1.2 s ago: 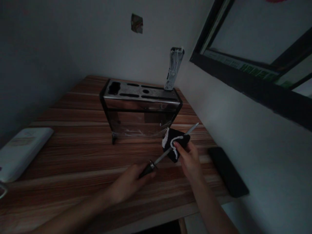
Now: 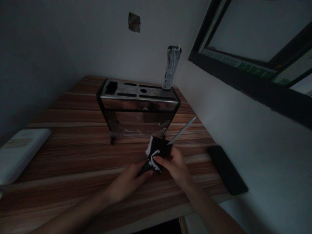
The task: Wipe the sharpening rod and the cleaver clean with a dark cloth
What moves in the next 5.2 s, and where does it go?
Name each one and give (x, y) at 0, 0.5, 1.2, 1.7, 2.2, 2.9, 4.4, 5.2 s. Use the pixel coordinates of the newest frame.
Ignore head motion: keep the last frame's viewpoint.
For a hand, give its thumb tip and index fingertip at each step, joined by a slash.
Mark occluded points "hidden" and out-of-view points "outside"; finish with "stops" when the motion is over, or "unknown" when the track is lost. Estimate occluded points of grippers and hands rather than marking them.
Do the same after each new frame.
sharpening rod with black handle: (164, 150) (165, 151) (171, 155) (173, 157) (165, 154) (162, 149) (165, 152) (172, 158)
dark cloth with white trim: (158, 152) (167, 146) (193, 135) (200, 135) (178, 139) (156, 152) (173, 142) (202, 135)
left hand: (153, 171)/(156, 171) (154, 170)/(154, 173) (155, 175)/(151, 180) (155, 177)/(151, 183) (154, 174)/(150, 180) (152, 170)/(154, 170) (154, 171)/(151, 177) (154, 177)/(152, 182)
right hand: (154, 158)/(157, 149) (163, 149)/(164, 142) (197, 134)/(196, 131) (206, 133)/(205, 131) (181, 137)/(182, 134) (151, 159)/(155, 150) (173, 142)/(175, 138) (207, 133)/(206, 130)

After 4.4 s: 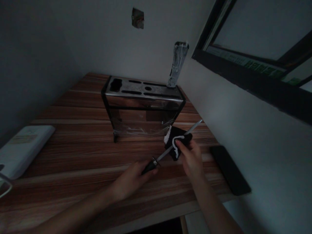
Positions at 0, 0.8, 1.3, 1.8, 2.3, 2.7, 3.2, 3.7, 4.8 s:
sharpening rod with black handle: (168, 151) (176, 157) (170, 153) (166, 148) (166, 149) (166, 149) (168, 150) (173, 154) (175, 155)
dark cloth with white trim: (176, 141) (206, 135) (187, 137) (160, 150) (160, 151) (161, 151) (174, 143) (196, 135) (201, 132)
left hand: (158, 170)/(154, 176) (157, 176)/(155, 181) (157, 173)/(153, 178) (156, 169)/(158, 169) (155, 169)/(158, 168) (156, 169)/(158, 170) (157, 170)/(153, 176) (158, 173)/(154, 178) (158, 175)/(156, 177)
right hand: (177, 141)/(179, 137) (212, 132)/(210, 130) (189, 135)/(189, 133) (156, 157)/(159, 148) (156, 158)/(159, 148) (158, 155)/(161, 147) (172, 144)/(174, 138) (199, 134)/(201, 130) (205, 131)/(203, 129)

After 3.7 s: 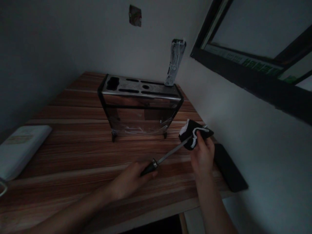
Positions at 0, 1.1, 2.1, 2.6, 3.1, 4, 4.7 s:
sharpening rod with black handle: (171, 152) (174, 154) (167, 144) (165, 144) (166, 145) (166, 146) (169, 146)
dark cloth with white trim: (194, 133) (199, 131) (162, 149) (158, 153) (158, 153) (158, 153) (168, 144)
left hand: (156, 172)/(153, 177) (156, 173)/(155, 175) (153, 166)/(153, 165) (147, 167)/(151, 161) (149, 169)/(152, 159) (149, 167)/(153, 163) (153, 165)/(151, 169)
right hand: (197, 132)/(199, 129) (203, 130)/(201, 127) (161, 155)/(164, 148) (153, 156)/(155, 150) (153, 156)/(154, 152) (153, 155)/(153, 152) (166, 144)/(164, 144)

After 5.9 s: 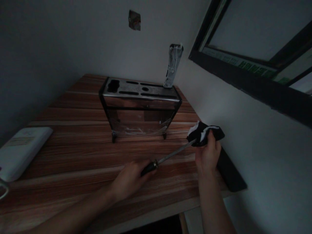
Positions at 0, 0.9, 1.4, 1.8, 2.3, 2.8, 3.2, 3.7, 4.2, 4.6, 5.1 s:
sharpening rod with black handle: (174, 154) (166, 148) (165, 147) (165, 147) (167, 147) (169, 148) (173, 153) (172, 152) (166, 147) stops
dark cloth with white trim: (204, 134) (172, 142) (160, 151) (160, 152) (167, 146) (183, 137) (204, 134) (201, 133) (172, 143) (161, 151) (160, 152)
left hand: (154, 170)/(153, 173) (152, 166)/(152, 167) (150, 167)/(153, 164) (150, 167)/(153, 164) (152, 166)/(153, 165) (152, 167)/(153, 167) (153, 170)/(154, 169) (153, 170)/(152, 171) (151, 167)/(152, 167) (151, 166)/(153, 163) (151, 166)/(153, 163)
right hand: (210, 131)/(208, 130) (168, 141)/(170, 136) (153, 155)/(156, 148) (153, 157)/(156, 149) (163, 147)/(164, 142) (184, 134)/(184, 130) (208, 130)/(207, 128) (205, 130)/(202, 127) (169, 142)/(169, 139) (155, 155)/(157, 148) (153, 155)/(156, 148)

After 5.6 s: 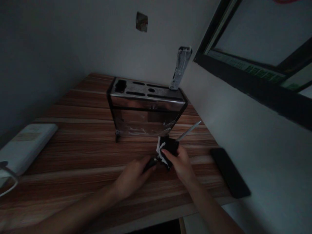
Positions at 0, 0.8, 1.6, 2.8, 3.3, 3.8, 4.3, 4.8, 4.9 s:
sharpening rod with black handle: (169, 148) (172, 149) (176, 155) (168, 148) (168, 149) (170, 148) (174, 151) (177, 156) (176, 156)
dark cloth with white trim: (167, 150) (186, 140) (208, 137) (164, 152) (164, 153) (174, 145) (195, 138) (211, 138) (209, 137)
left hand: (154, 167)/(156, 165) (154, 168)/(156, 166) (156, 171)/(155, 172) (153, 167)/(155, 164) (153, 167)/(156, 164) (154, 167)/(154, 167) (155, 169)/(155, 169) stops
right hand: (162, 150)/(164, 146) (186, 137)/(186, 133) (213, 133)/(210, 129) (157, 156)/(159, 150) (159, 154)/(160, 149) (172, 144)/(172, 140) (197, 134)/(197, 132) (215, 134)/(212, 131) (214, 134)/(212, 132)

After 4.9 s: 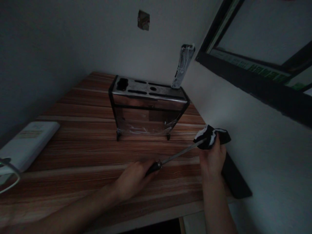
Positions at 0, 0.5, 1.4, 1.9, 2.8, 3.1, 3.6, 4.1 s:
sharpening rod with black handle: (177, 155) (172, 149) (169, 148) (171, 146) (176, 153) (178, 155) (174, 153) (170, 147)
dark cloth with white trim: (211, 136) (182, 141) (164, 153) (169, 149) (204, 137) (212, 138) (200, 136) (172, 147)
left hand: (156, 171)/(157, 170) (155, 167)/(155, 167) (154, 167)/(157, 163) (154, 166)/(156, 164) (155, 170)/(156, 170) (157, 171)/(157, 171) (155, 169)/(155, 170) (154, 167)/(155, 166)
right hand: (216, 133)/(213, 131) (181, 138)/(180, 136) (158, 157)/(160, 151) (165, 148)/(165, 147) (209, 134)/(208, 131) (216, 134)/(213, 131) (204, 133)/(203, 132) (167, 148)/(168, 142)

